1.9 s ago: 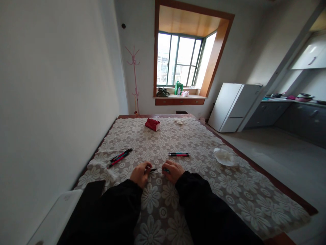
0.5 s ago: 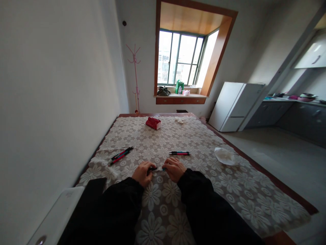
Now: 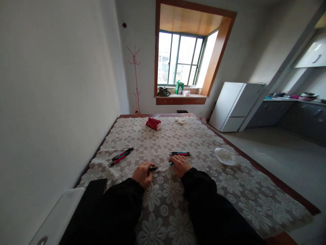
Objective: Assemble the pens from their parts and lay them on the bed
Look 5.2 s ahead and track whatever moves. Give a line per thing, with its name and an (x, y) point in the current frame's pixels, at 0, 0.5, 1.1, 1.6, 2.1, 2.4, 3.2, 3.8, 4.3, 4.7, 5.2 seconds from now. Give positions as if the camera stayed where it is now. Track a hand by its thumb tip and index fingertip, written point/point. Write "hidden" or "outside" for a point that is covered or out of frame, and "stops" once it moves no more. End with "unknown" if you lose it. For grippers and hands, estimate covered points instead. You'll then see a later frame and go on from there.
right hand: (176, 166)/(169, 163) (166, 170)/(164, 170) (167, 171)/(166, 170) (167, 173)/(166, 171) (165, 173)/(163, 171) (167, 169)/(166, 169) (168, 169)/(167, 169) (168, 169)/(167, 168) (168, 168)/(167, 168) (168, 169)/(167, 168) (166, 169)/(165, 169)

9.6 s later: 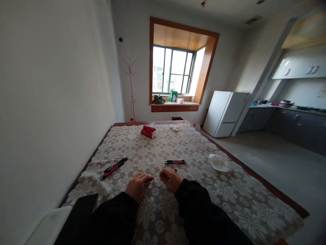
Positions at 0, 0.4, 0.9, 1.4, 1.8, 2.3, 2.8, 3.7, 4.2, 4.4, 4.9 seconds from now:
right hand: (162, 178)/(160, 177) (161, 177)/(160, 178) (161, 180)/(159, 179) (161, 180)/(161, 178) (159, 179)/(159, 179) (159, 180)/(159, 180) (158, 179)/(159, 181) (159, 183)/(157, 181) (159, 182)/(156, 179) (160, 183)/(156, 178) (163, 185)/(159, 170)

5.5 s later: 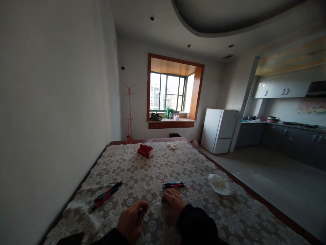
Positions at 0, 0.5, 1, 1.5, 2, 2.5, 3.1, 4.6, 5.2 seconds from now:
right hand: (168, 204)/(163, 202) (166, 198)/(163, 197) (165, 200)/(162, 198) (162, 203)/(159, 201) (162, 203)/(159, 201) (162, 203)/(159, 201) (162, 204)/(159, 202) (162, 200)/(160, 200) (161, 201)/(160, 200)

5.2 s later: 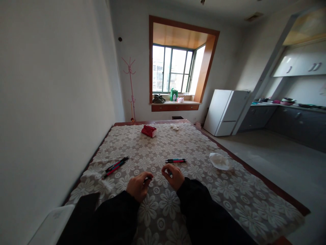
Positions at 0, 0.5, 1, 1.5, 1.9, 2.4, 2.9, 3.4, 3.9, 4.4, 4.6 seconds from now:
right hand: (164, 172)/(163, 172) (164, 172)/(163, 172) (162, 174)/(161, 174) (163, 177)/(162, 170) (165, 173)/(165, 172) (162, 174)/(163, 173) (162, 174)/(163, 173) (161, 183)/(159, 177) (163, 174)/(162, 173) (161, 175)/(160, 176) (161, 176)/(159, 175)

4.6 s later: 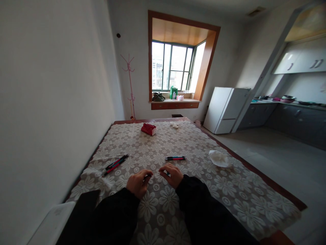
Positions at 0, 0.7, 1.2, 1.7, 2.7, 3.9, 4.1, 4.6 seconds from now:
black pen barrel section: (146, 176) (146, 176) (146, 176) (146, 176) (146, 176) (149, 182) stops
left hand: (148, 178)/(153, 175) (148, 178)/(152, 175) (148, 178)/(152, 174) (148, 178)/(152, 174) (148, 178)/(153, 175) (153, 182)/(156, 182) stops
right hand: (160, 173)/(159, 173) (167, 172)/(166, 169) (166, 171)/(163, 170) (165, 171)/(163, 170) (164, 173)/(161, 172) (158, 183)/(157, 181) stops

